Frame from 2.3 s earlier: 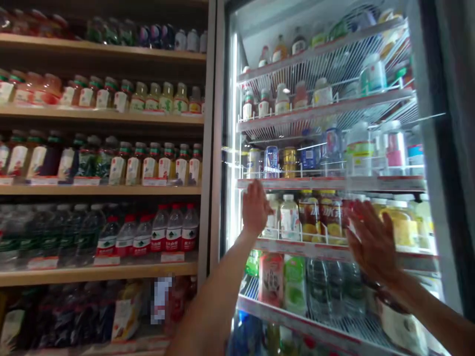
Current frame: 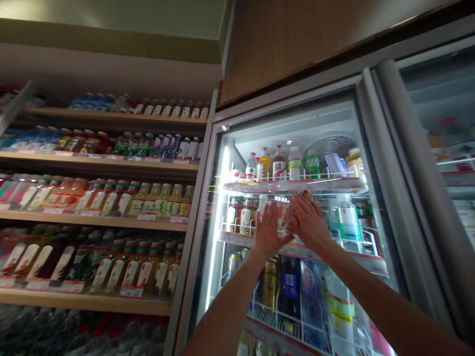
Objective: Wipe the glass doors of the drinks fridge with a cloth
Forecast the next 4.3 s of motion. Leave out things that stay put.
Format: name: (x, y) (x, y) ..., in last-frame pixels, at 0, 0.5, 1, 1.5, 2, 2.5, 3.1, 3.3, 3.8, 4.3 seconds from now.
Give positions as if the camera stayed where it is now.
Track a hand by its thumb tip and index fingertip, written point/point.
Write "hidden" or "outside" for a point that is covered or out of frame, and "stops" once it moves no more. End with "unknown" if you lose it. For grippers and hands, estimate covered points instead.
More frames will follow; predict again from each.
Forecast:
small pale cleaning cloth: (298, 208) (289, 207) (279, 206) (242, 217) (215, 216) (237, 222) (259, 242) (272, 218) (272, 247) (290, 281)
left hand: (292, 235)/(277, 208) (239, 244)/(226, 221) (234, 244)/(225, 222) (228, 250)/(219, 229) (203, 254)/(197, 236) (196, 260)/(198, 261) (222, 263)/(219, 243) (222, 263)/(219, 243) (233, 282)/(228, 256) (246, 281)/(236, 255)

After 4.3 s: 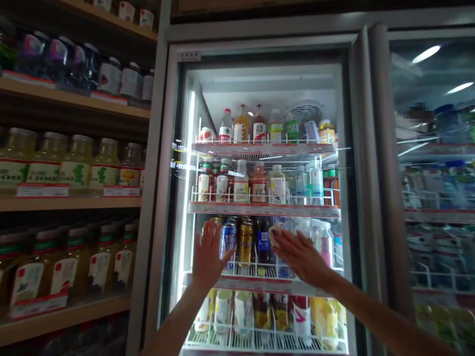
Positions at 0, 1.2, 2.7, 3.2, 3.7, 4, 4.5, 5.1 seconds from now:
small pale cleaning cloth: (278, 237) (282, 254) (203, 224) (224, 187) (226, 205) (243, 192) (265, 184) (202, 173)
left hand: (233, 248)/(221, 225) (245, 252)/(238, 229) (191, 252)/(183, 230) (190, 248)/(181, 229) (208, 238)/(199, 216) (215, 231)/(206, 208) (255, 215)/(252, 193) (222, 175)/(212, 163)
right hand: (287, 246)/(271, 237) (291, 263)/(273, 252) (211, 231)/(196, 222) (222, 213)/(214, 199) (233, 218)/(221, 205) (246, 207)/(238, 193) (266, 200)/(267, 179) (299, 191)/(299, 172)

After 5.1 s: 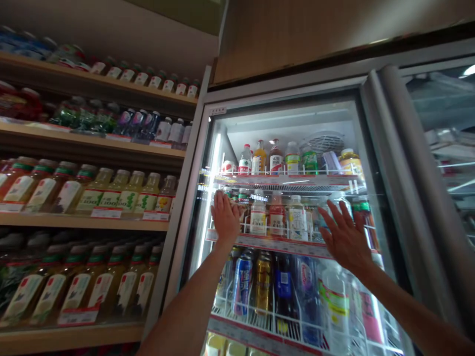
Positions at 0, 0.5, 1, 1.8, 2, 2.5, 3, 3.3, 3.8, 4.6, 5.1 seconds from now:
small pale cleaning cloth: (222, 202) (244, 197) (256, 195) (254, 210) (230, 217) (214, 234) (226, 266) (237, 274) (212, 229) (233, 237) (272, 224)
left hand: (239, 205)/(232, 193) (253, 204)/(249, 190) (258, 203)/(257, 188) (251, 221)/(251, 204) (239, 232)/(241, 215) (222, 247)/(219, 229) (227, 281)/(229, 259) (233, 287)/(235, 264) (231, 244)/(227, 225) (238, 254)/(237, 233) (266, 233)/(270, 215)
right hand: (321, 227)/(320, 206) (332, 228)/(333, 207) (344, 216)/(342, 197) (326, 220)/(321, 203) (299, 230)/(293, 214) (299, 232)/(291, 216) unknown

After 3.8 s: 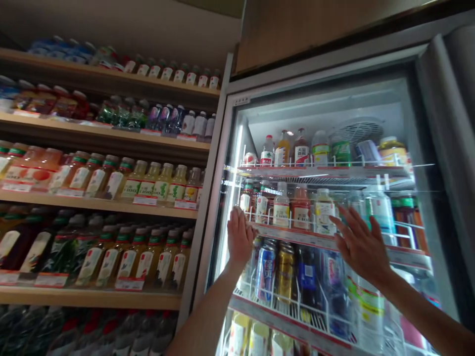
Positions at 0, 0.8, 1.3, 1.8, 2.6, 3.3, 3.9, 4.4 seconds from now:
small pale cleaning cloth: (239, 218) (259, 226) (300, 215) (303, 195) (441, 249) (336, 215) (319, 257) (292, 250)
left hand: (257, 233)/(254, 215) (264, 243)/(263, 223) (293, 224)/(297, 207) (304, 206)/(305, 189) (438, 259)/(444, 235) (357, 239)/(356, 216) (320, 266)/(328, 247) (290, 259)/(298, 241)
right hand: (333, 233)/(327, 217) (349, 224)/(339, 209) (351, 223)/(342, 208) (380, 226)/(371, 207) outside (430, 243)/(439, 215) (356, 251)/(359, 230) (355, 253)/(356, 232)

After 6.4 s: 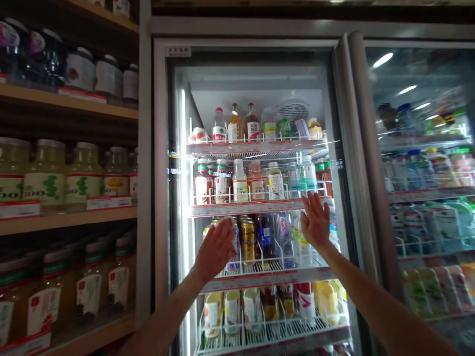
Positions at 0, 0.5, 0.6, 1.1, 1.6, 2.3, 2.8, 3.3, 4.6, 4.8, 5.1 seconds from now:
small pale cleaning cloth: (226, 233) (237, 213) (213, 187) (227, 196) (220, 221) (233, 171) (273, 164) (303, 196) (315, 231) (281, 248) (344, 251)
left hand: (227, 241)/(231, 223) (238, 218)/(246, 202) (226, 200)/(225, 181) (230, 206)/(228, 186) (218, 231)/(201, 206) (203, 230)/(196, 212) (203, 231)/(196, 212) (205, 230)/(198, 213) (227, 244)/(219, 227) (226, 248)/(221, 232) (225, 269)/(223, 252)
right hand: (303, 213)/(304, 196) (304, 213)/(304, 196) (304, 213)/(304, 196) (306, 214)/(306, 198) (221, 215)/(217, 196) (230, 180)/(229, 167) (263, 176)/(265, 162) (289, 209)/(291, 192) (299, 243)/(299, 227) (288, 260)/(283, 244) (323, 260)/(329, 247)

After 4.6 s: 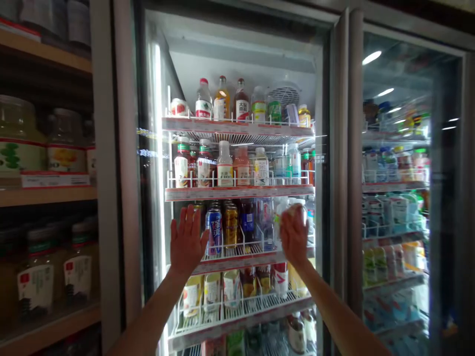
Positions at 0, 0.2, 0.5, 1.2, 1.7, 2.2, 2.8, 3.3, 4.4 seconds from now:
small pale cleaning cloth: (295, 216) (262, 232) (318, 234) (273, 237) (295, 192) (227, 209) (176, 208) (152, 187) (247, 130)
left hand: (207, 229)/(198, 211) (206, 233)/(200, 217) (203, 254)/(202, 238) (202, 252)/(202, 237) (202, 253)/(201, 236) (187, 251)/(181, 232) (151, 263)/(138, 242) (122, 259)/(103, 239) (202, 161)/(193, 140)
right hand: (279, 227)/(280, 212) (267, 244)/(264, 228) (299, 242)/(306, 230) (267, 248)/(261, 236) (276, 211)/(279, 194) (228, 227)/(220, 211) (180, 236)/(165, 223) (161, 217)/(144, 205) (247, 145)/(243, 130)

